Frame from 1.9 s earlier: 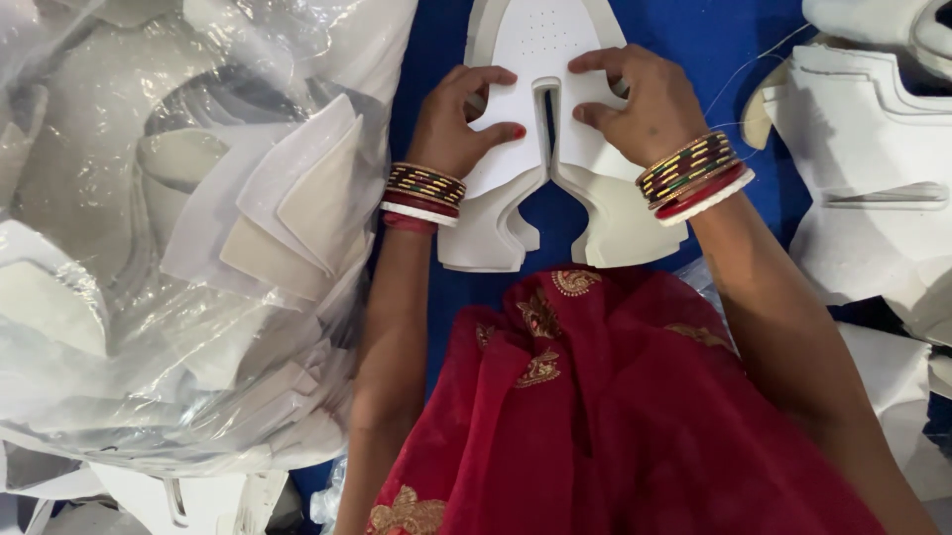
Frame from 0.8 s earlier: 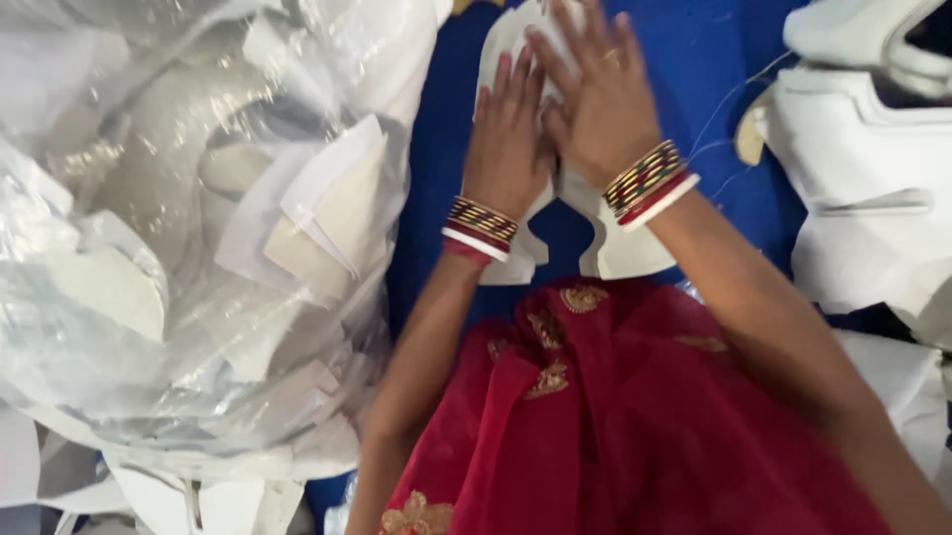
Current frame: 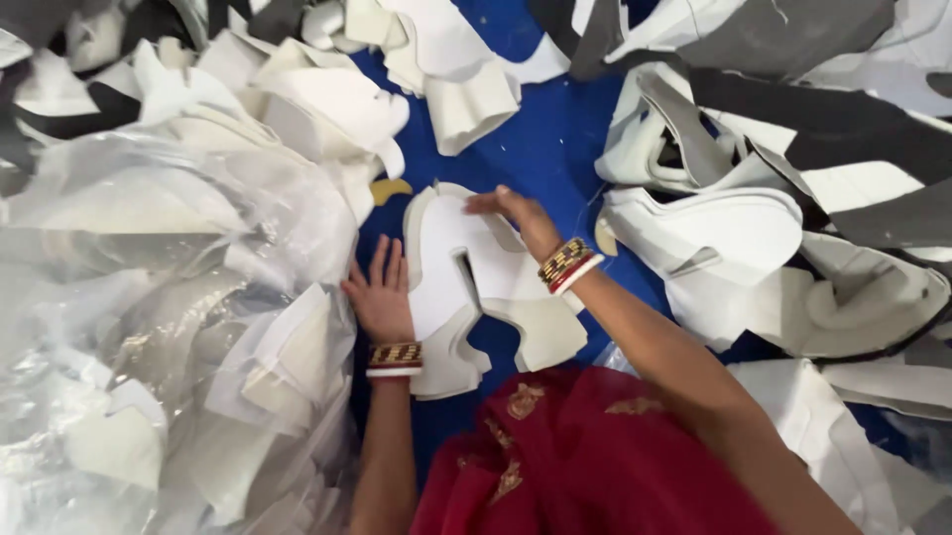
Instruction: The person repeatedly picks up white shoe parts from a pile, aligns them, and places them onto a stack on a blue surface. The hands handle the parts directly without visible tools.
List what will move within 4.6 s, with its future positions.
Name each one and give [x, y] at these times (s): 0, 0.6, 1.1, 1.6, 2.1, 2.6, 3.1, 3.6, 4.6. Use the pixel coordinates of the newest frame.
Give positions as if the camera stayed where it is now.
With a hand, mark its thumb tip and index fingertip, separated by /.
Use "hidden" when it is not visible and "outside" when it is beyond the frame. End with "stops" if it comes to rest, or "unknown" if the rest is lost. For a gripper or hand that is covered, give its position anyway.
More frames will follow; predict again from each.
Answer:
cream U-shaped shoe upper: [469, 101] [464, 123] [482, 308] [475, 305] [469, 269] [469, 255] [477, 258] [471, 243] [471, 243]
left hand: [348, 276]/[356, 240] [453, 327]/[450, 294] [493, 351]/[427, 293] [456, 344]/[433, 291] [437, 276]/[418, 253] [442, 256]/[404, 232] [452, 276]/[470, 239] [488, 296]/[467, 242] [482, 329]/[421, 291]
right hand: [493, 196]/[469, 205] [513, 129]/[509, 128] [472, 284]/[449, 265] [514, 275]/[508, 253] [483, 231]/[513, 251] [474, 219]/[499, 215] [472, 225]/[480, 217] [487, 263]/[480, 221] [429, 264]/[419, 218]

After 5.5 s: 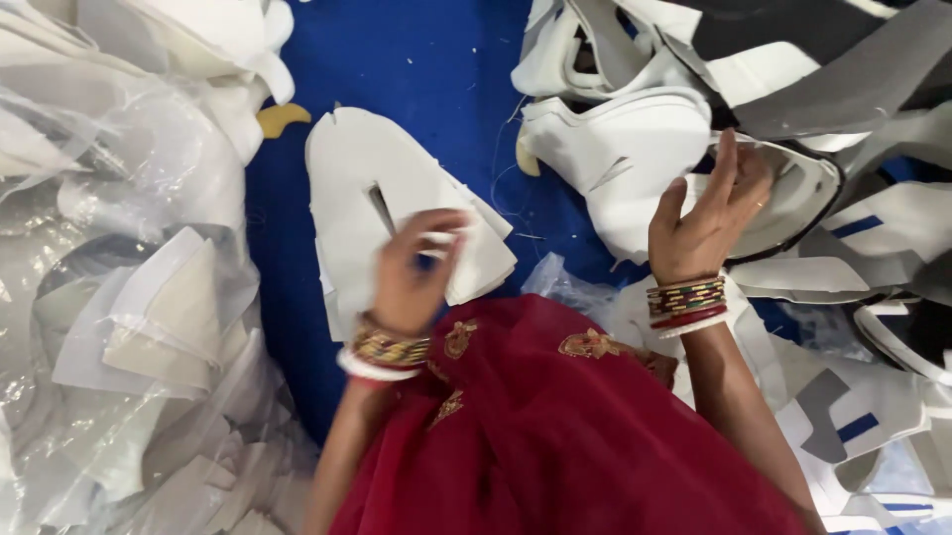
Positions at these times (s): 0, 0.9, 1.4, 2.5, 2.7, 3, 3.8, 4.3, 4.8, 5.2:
white perforated shoe vamp piece: [632, 153] [646, 145] [615, 153] [322, 315] [404, 289] [400, 237] [382, 192] [380, 191] [380, 188] [385, 197]
left hand: [459, 239]/[458, 213] [643, 155]/[649, 148] [552, 239]/[552, 241] [212, 360]/[223, 339] [298, 310]/[308, 292] [339, 300]/[326, 240] [355, 203]/[342, 191] [356, 204]/[341, 190] [357, 202]/[338, 188] [358, 210]/[318, 197]
right hand: [681, 185]/[735, 137] [680, 132]/[688, 129] [709, 108]/[709, 109] [696, 183]/[711, 134] [517, 318]/[546, 203] [423, 258]/[416, 238] [383, 184]/[394, 173] [383, 188]/[399, 176] [383, 186]/[397, 170] [387, 194]/[409, 168]

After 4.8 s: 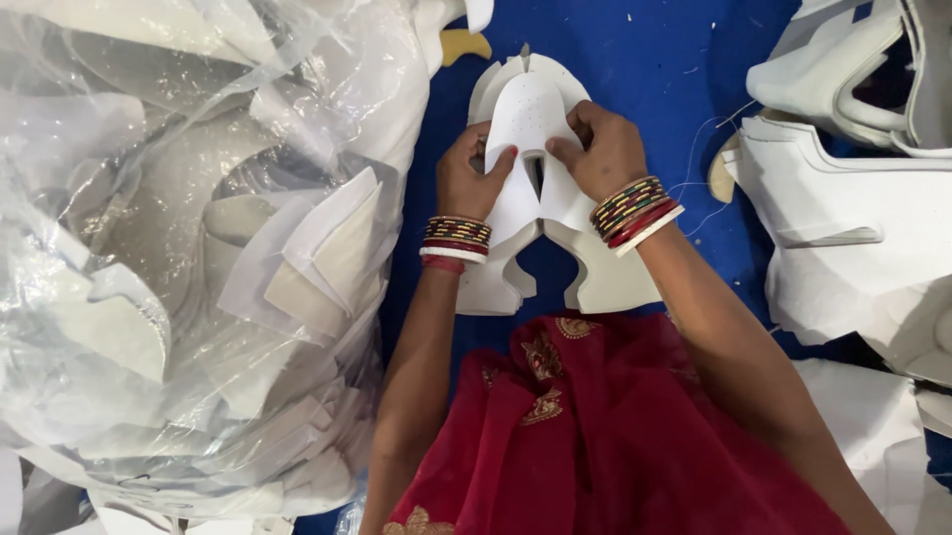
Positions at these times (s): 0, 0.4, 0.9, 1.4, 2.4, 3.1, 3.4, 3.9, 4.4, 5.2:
cream U-shaped shoe upper: hidden hidden hidden hidden hidden outside outside outside outside [838, 94]
left hand: [515, 151]/[500, 126] [512, 160]/[478, 130] [508, 199]/[486, 158] [506, 199]/[480, 157] [538, 220]/[505, 157] [491, 202]/[455, 141] [470, 210]/[449, 155] [476, 220]/[467, 173] [536, 237]/[543, 182] [695, 98]/[680, 18]
right hand: [550, 145]/[571, 133] [542, 151]/[579, 133] [545, 176]/[564, 144] [537, 178]/[555, 144] [532, 148]/[523, 94] outside outside outside outside outside

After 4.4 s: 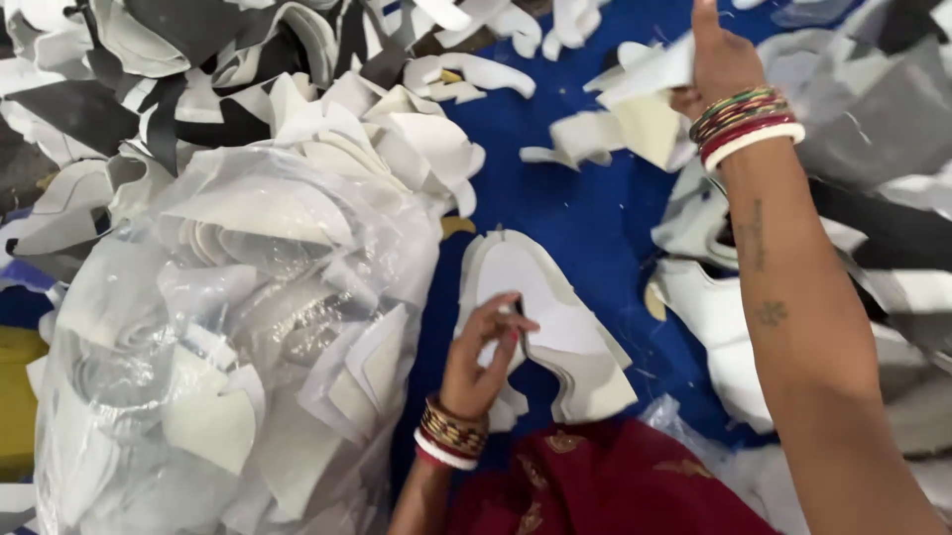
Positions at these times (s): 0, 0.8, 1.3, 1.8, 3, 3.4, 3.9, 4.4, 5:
cream U-shaped shoe upper: [652, 104] [631, 212] [516, 351] [615, 366] [523, 284] [529, 286] [524, 276] stops
left hand: [512, 335]/[513, 295] [583, 233]/[564, 196] [501, 315]/[452, 291] [509, 446]/[448, 324] [502, 272]/[485, 247] [537, 312]/[524, 261] [547, 325]/[533, 268] [544, 324]/[529, 274] [540, 364]/[521, 316]
right hand: [685, 5]/[688, 61] [756, 282]/[820, 166] [545, 454]/[515, 368] [603, 383]/[589, 365] [516, 258]/[531, 231] [533, 268]/[526, 238] [571, 402]/[573, 355] [512, 334]/[524, 283] [486, 280]/[474, 246]

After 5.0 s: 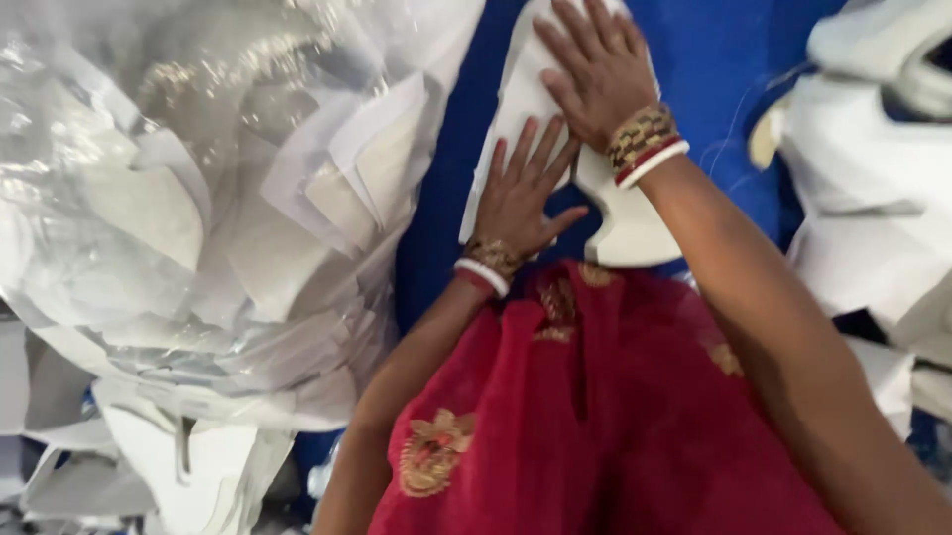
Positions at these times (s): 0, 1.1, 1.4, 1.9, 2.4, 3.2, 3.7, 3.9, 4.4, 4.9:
white perforated shoe vamp piece: [892, 201] [892, 201] [892, 201] [943, 207] [910, 227] [883, 225] [700, 232] [669, 283] [758, 241] outside
left hand: [586, 201]/[577, 139] [581, 224]/[578, 159] [580, 226]/[590, 165] [868, 236]/[888, 217] [945, 192]/[951, 196] [921, 205]/[937, 205] [693, 247]/[698, 246] [698, 289]/[725, 283] [768, 313]/[844, 133] unknown
right hand: [549, 80]/[540, 25] [540, 43]/outside [858, 181]/[941, 142] outside outside outside outside outside [821, 360]/[841, 274] outside

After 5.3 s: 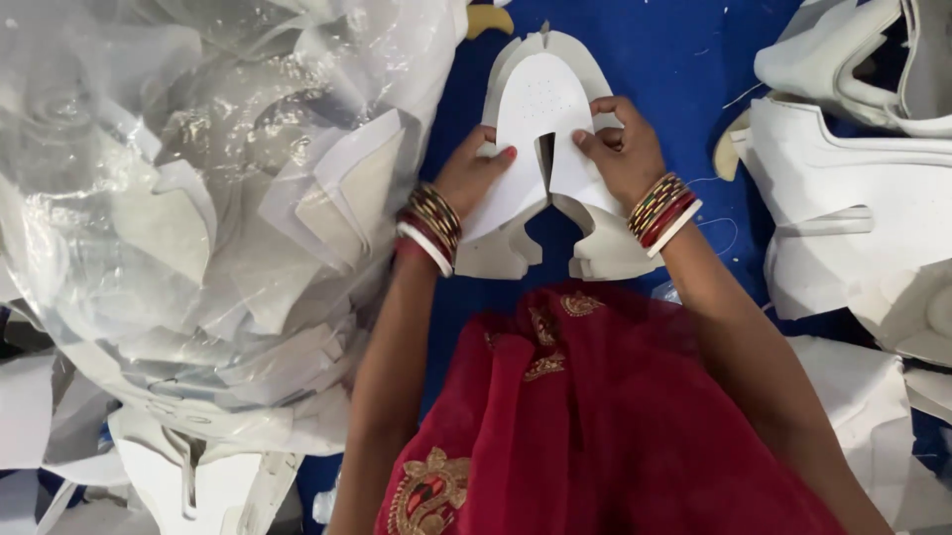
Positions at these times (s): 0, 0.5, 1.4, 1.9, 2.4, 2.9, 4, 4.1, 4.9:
left hand: [511, 149]/[504, 145] [521, 138]/[511, 127] [525, 136]/[510, 128] [526, 142]/[491, 126] [517, 189]/[502, 145] [516, 192]/[505, 146] [518, 187]/[511, 144] [519, 186]/[510, 145] [485, 283]/[475, 243]
right hand: [575, 138]/[588, 110] [583, 133]/[594, 107] [585, 134]/[600, 109] [581, 138]/[601, 119] [565, 181]/[563, 124] [565, 186]/[564, 123] [557, 184]/[574, 123] [557, 187]/[571, 123] [511, 161]/[501, 105]

